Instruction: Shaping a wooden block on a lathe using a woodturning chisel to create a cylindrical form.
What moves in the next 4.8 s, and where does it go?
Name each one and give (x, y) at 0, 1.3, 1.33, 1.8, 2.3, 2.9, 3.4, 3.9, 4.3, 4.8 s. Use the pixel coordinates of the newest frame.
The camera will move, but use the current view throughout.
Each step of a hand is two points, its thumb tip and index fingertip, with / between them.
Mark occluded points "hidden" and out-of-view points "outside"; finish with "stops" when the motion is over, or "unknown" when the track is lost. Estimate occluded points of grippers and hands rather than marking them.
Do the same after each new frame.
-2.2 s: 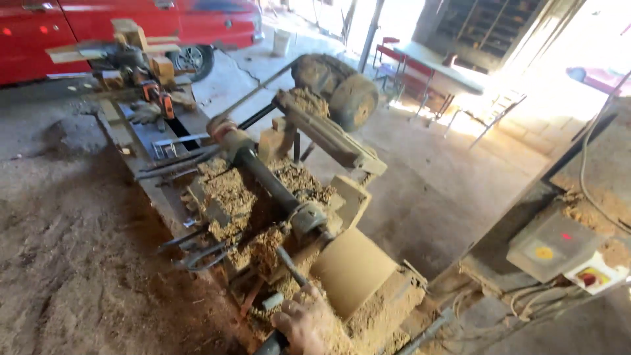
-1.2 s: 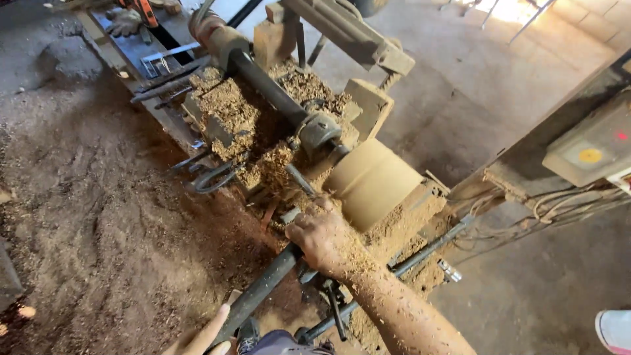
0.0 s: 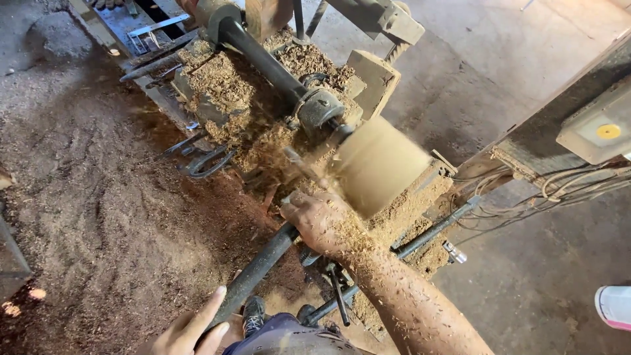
long dark-handled woodturning chisel: (270, 252) (264, 248) (264, 249) (262, 245) (280, 279) (284, 267) (285, 264) (278, 267) (280, 264) (277, 262)
left hand: (220, 322)/(222, 287) (217, 320)/(217, 280) (216, 321)/(217, 281) (218, 319)/(216, 280) (218, 351)/(229, 319) (229, 337)/(234, 304) (229, 337)/(234, 302) (228, 339)/(232, 304) (226, 339)/(230, 303) (224, 339)/(227, 299)
right hand: (313, 189)/(300, 207) (290, 156)/(305, 208) (291, 158)/(306, 205) (343, 181)/(296, 181) (342, 205)/(333, 207) (346, 204)/(332, 194) (357, 214)/(336, 198) (329, 220)/(315, 215) (322, 203)/(315, 235) (325, 201)/(318, 203)

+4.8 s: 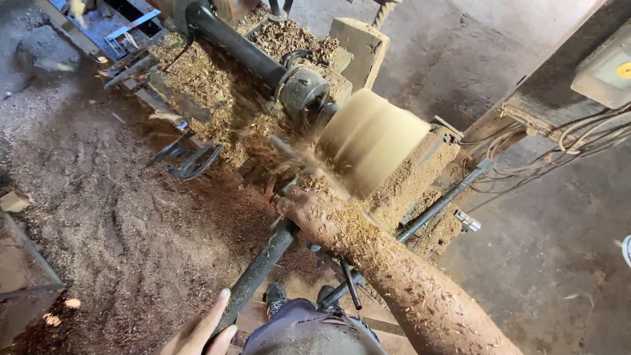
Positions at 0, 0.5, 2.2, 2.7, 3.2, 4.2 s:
long dark-handled woodturning chisel: (272, 249) (271, 247) (258, 235) (283, 275) (284, 269) (284, 269)
left hand: (229, 331)/(225, 292) (227, 325)/(223, 290) (219, 314)/(212, 283) unknown
right hand: (316, 182)/(307, 185) (327, 187)/(311, 192) (319, 160)/(296, 182) (341, 187)/(331, 196) (338, 187)/(336, 190) (350, 199)/(332, 193)

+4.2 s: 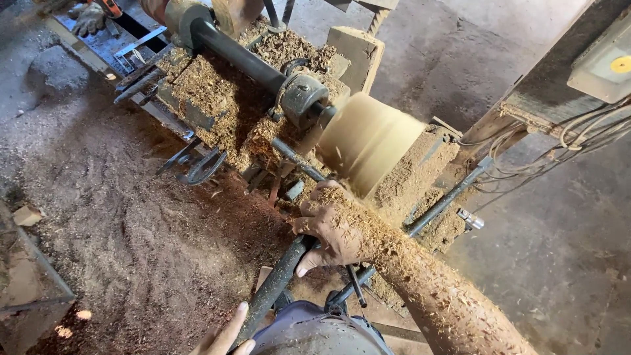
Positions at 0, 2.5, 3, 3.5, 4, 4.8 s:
long dark-handled woodturning chisel: (285, 266) (275, 254) (273, 249) (270, 245) (269, 241) (265, 239)
left hand: (250, 339)/(255, 329) (237, 333)/(237, 301) (233, 326)/(228, 291) (230, 323)/(228, 288) (226, 315)/(223, 279) (227, 313)/(222, 277)
right hand: (347, 197)/(329, 191) (305, 218)/(292, 207) (290, 235)/(277, 207) (297, 227)/(278, 205) (312, 197)/(287, 200) (268, 213)/(248, 233)

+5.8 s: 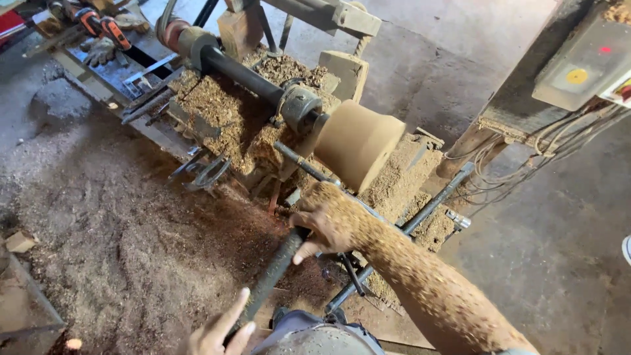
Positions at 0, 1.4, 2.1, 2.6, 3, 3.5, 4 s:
long dark-handled woodturning chisel: (282, 257) (290, 260) (292, 254) (293, 253) (297, 251) stops
right hand: (295, 257)/(294, 219) (316, 244)/(303, 224) (302, 235)/(310, 187) (322, 180)/(311, 173) (311, 246)/(292, 203) (308, 247)/(301, 208) (315, 257)/(302, 212)

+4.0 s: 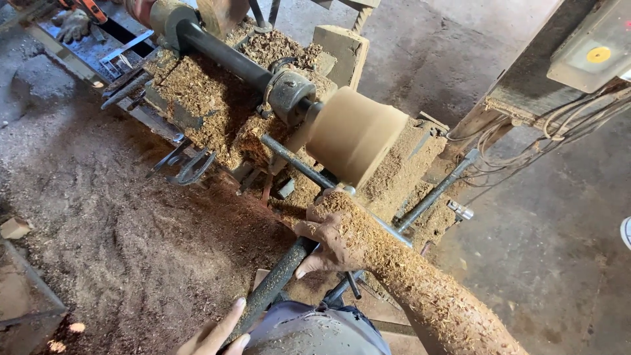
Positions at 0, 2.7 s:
right hand: (306, 270)/(290, 221) (329, 189)/(320, 180)

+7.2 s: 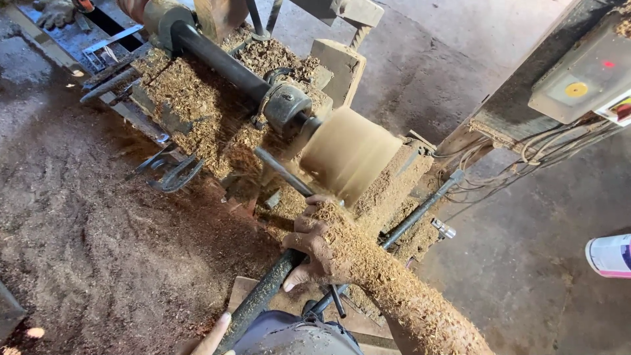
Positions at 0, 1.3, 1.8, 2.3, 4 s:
long dark-handled woodturning chisel: (275, 276) (272, 270) (270, 262) (277, 274) (276, 263)
right hand: (306, 220)/(306, 216) (336, 200)/(314, 197) (318, 201)/(312, 189) (347, 205)/(314, 201) (324, 192)/(316, 195)

